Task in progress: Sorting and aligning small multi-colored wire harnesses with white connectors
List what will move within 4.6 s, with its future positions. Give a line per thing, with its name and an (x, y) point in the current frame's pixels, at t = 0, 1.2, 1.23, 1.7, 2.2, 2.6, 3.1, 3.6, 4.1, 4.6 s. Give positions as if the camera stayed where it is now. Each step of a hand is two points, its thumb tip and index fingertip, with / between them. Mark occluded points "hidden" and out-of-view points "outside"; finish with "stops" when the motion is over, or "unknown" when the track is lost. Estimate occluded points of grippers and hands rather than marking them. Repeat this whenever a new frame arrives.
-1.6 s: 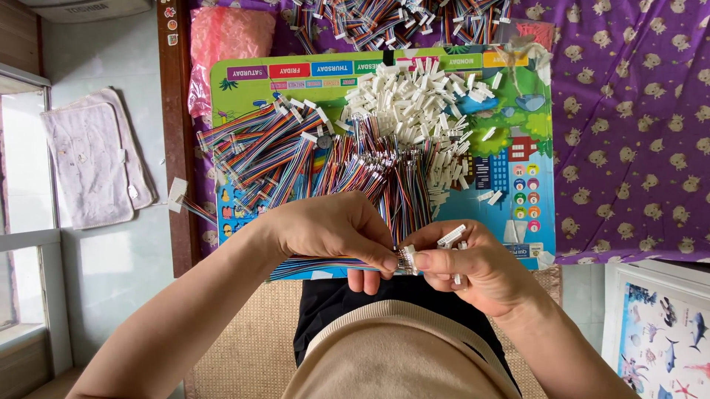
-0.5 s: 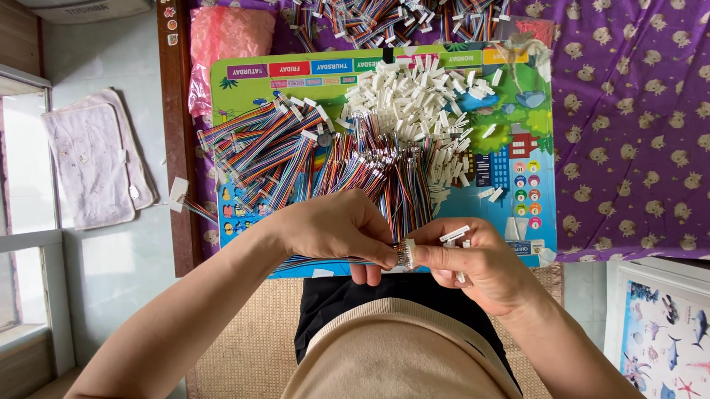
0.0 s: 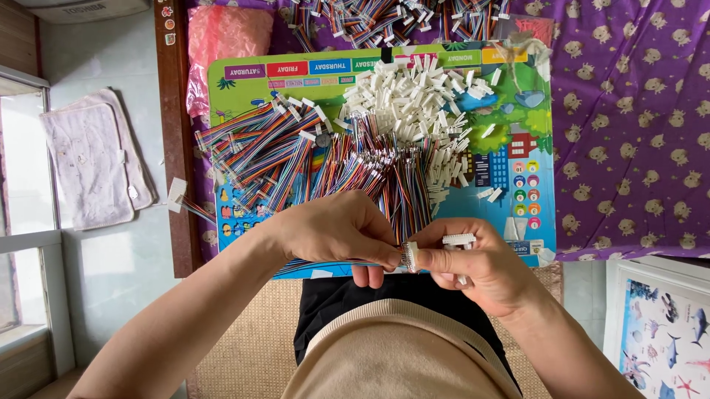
multi-colored wire harness: (331, 263) (386, 232) (387, 231) (378, 228) (306, 130) (284, 141) stops
multi-colored wire harness: hidden hidden hidden hidden hidden hidden (379, 182) (403, 167) (383, 190) (373, 214)
handful of white connectors: (459, 243) (459, 233) (458, 233) (441, 235) (467, 213) (468, 229) (453, 248) (434, 274) hidden hidden
white plastic connector: (412, 256) (413, 235) (413, 233) (399, 227) (326, 120) stops
left hand: (399, 266)/(398, 272) (403, 237)/(393, 262) (399, 236)/(389, 261) (388, 238)/(369, 249) (317, 132)/(318, 124) (330, 208)/(323, 204) (383, 202)/(383, 205) (402, 215)/(406, 206) (395, 188)/(391, 211) (372, 176)/(390, 176)
right hand: (417, 259)/(412, 248) (415, 238)/(414, 228) (415, 238)/(414, 228) (402, 235)/(399, 226) (471, 166)/(435, 189) (455, 198)/(434, 188) (388, 233)/(380, 243) (397, 235)/(401, 257) (394, 257)/(412, 279) (382, 282)/(432, 296)

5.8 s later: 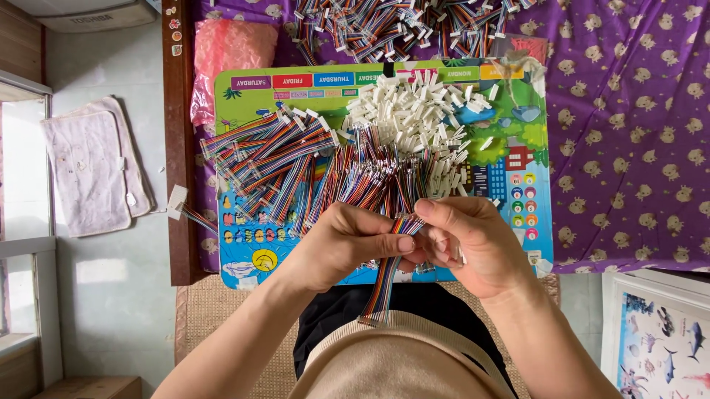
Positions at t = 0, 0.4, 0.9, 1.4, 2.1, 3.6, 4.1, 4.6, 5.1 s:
multi-colored wire harness: (388, 266) (389, 267) (374, 252) (372, 278) (355, 264) (347, 274) (345, 275) (344, 277) (371, 266)
handful of white connectors: (455, 250) (451, 248) (446, 244) (434, 233) (445, 249) (461, 250) (454, 250) (450, 250) (445, 259)
white plastic connector: hidden hidden hidden hidden (404, 229) (419, 259) (415, 258) (413, 253) (412, 259)
left hand: (423, 247)/(412, 268) (425, 253)/(409, 274) (413, 224)/(414, 238) (410, 265)/(411, 273) (394, 249)/(396, 254) (398, 278)/(401, 277) (396, 278)/(400, 276) (398, 269)/(399, 273) (393, 265)/(391, 287)
right hand: (422, 204)/(431, 233) (408, 206)/(417, 236) (439, 186)/(404, 205) (431, 204)/(406, 197) (414, 225)/(407, 219) (419, 260)/(410, 247) (413, 260)/(408, 252) (408, 257)/(407, 249) (403, 259)/(400, 253)

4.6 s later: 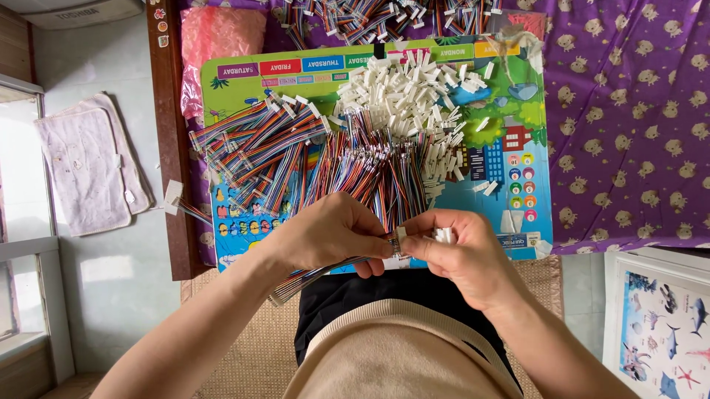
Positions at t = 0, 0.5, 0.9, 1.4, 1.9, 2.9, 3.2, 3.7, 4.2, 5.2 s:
multi-colored wire harness: (333, 266) (360, 254) (383, 233) (368, 239) (363, 230) (280, 165) stops
multi-colored wire harness: hidden hidden hidden hidden hidden (366, 183) (376, 187) (386, 171) (356, 193) (375, 237)
handful of white connectors: (443, 235) (438, 244) (447, 234) (437, 238) (431, 230) (424, 259) (422, 269) hidden hidden hidden
white plastic connector: (401, 239) (399, 245) (407, 232) (396, 239) (387, 230) (322, 138) stops
left hand: (390, 257)/(392, 261) (385, 253)/(384, 275) (396, 243)/(391, 267) (382, 246)/(384, 265) (366, 236)/(373, 249) (369, 209)/(371, 210) (379, 220)/(374, 229) (405, 226)/(405, 241) (348, 162)/(365, 163) (409, 178)/(397, 210)
right hand: (400, 244)/(400, 236) (395, 246)/(392, 240) (406, 240)/(404, 227) (396, 245)/(392, 235) (392, 237)/(389, 227) (374, 242)/(365, 247) (392, 240)/(395, 258) (395, 237)/(400, 255) (391, 256)/(412, 284) (406, 162)/(407, 207)

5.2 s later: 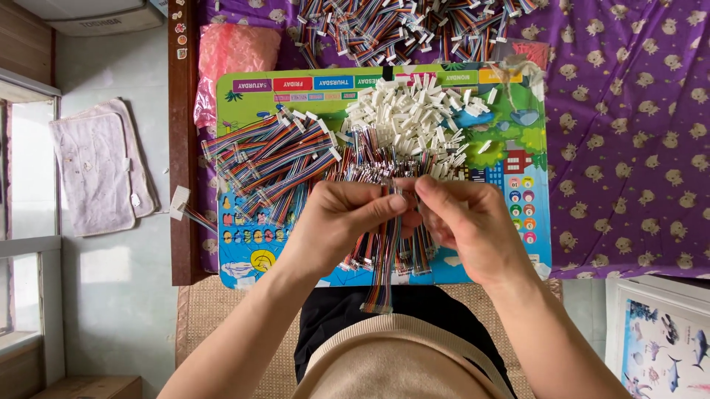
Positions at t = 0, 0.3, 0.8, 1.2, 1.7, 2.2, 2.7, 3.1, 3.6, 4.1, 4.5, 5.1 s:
multi-colored wire harness: (384, 249) (393, 251) (390, 254) (387, 262) (379, 260) (378, 271) (365, 263) (364, 253) (363, 250) (355, 258) (350, 270) (352, 269)
handful of white connectors: hidden (459, 233) hidden hidden hidden hidden hidden hidden hidden (435, 243) (434, 238) (436, 255)
left hand: (420, 194)/(407, 224) (431, 211)/(400, 248) (422, 216)/(388, 250) (417, 228)/(383, 256) (422, 226)/(396, 258) (417, 232)/(397, 260) (416, 226)/(420, 240) (404, 218)/(412, 228) (398, 219)/(404, 226) (390, 224)/(402, 225) (390, 249)/(394, 256) (394, 246)/(397, 257)
right hand: (417, 179)/(416, 222) (422, 190)/(411, 204) (422, 205)/(411, 196) (413, 201)/(400, 200) (410, 207)/(403, 207) (404, 210)/(396, 222) (399, 196)/(387, 205) (406, 194)/(394, 213) (411, 194)/(393, 211) (422, 207)/(381, 204) (421, 224)/(400, 204) (420, 224)/(397, 218)

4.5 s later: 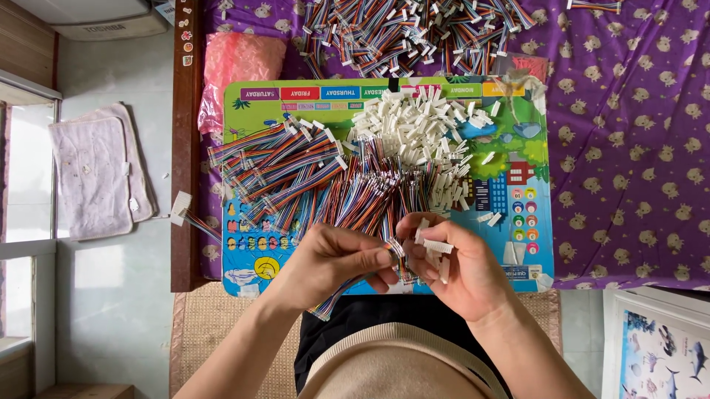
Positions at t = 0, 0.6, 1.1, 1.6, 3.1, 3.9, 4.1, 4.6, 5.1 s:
multi-colored wire harness: (353, 282) (351, 283) (344, 287) (339, 286) (338, 280) (340, 276) (366, 273) (379, 261) (379, 254)
handful of white connectors: (435, 249) (436, 266) (454, 270) (455, 271) (449, 263) (444, 258) (446, 266) (444, 263) (434, 259)
left hand: (392, 260)/(396, 267) (397, 258)/(399, 268) (393, 275)/(398, 280) (393, 281)/(399, 284) (390, 281)/(393, 285) (394, 263)/(393, 280) (384, 269)/(386, 290) (383, 264)/(372, 288) (384, 262)/(374, 280)
right hand: (422, 235)/(401, 215) (421, 235)/(398, 229) (416, 267)/(402, 251) (421, 267)/(405, 251) (407, 268)/(399, 258) (400, 260)/(398, 253) (402, 269)/(400, 264) (398, 264)/(398, 255) (396, 259)/(394, 249)

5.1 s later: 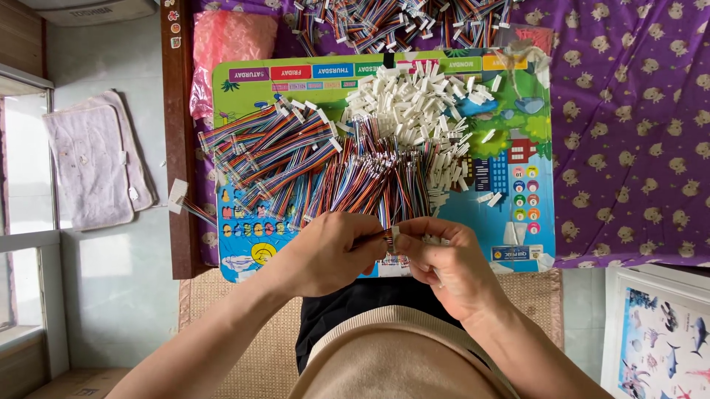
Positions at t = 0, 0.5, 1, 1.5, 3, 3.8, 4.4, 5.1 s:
multi-colored wire harness: (372, 237) (293, 166) stops
multi-colored wire harness: hidden hidden (346, 209) (394, 188) (388, 258) (378, 263) (377, 265) (369, 275)
handful of white connectors: (434, 242) (474, 240) (438, 272) hidden (459, 240) (451, 246) (447, 250) hidden
white plastic connector: (395, 235) (322, 130) stops
left hand: (381, 245)/(372, 264) (332, 189)/(333, 181) (336, 221)/(336, 225) (403, 247)/(407, 253) (430, 229)/(409, 256) (424, 233)/(402, 259) (420, 238)/(409, 261) (419, 245)/(413, 260)
right hand: (395, 242)/(393, 232) (466, 197)/(446, 207) (402, 231)/(388, 243) (395, 246)/(392, 259) (423, 193)/(417, 222) (406, 196)/(405, 214) (413, 200)/(411, 216) (404, 209)/(402, 220)

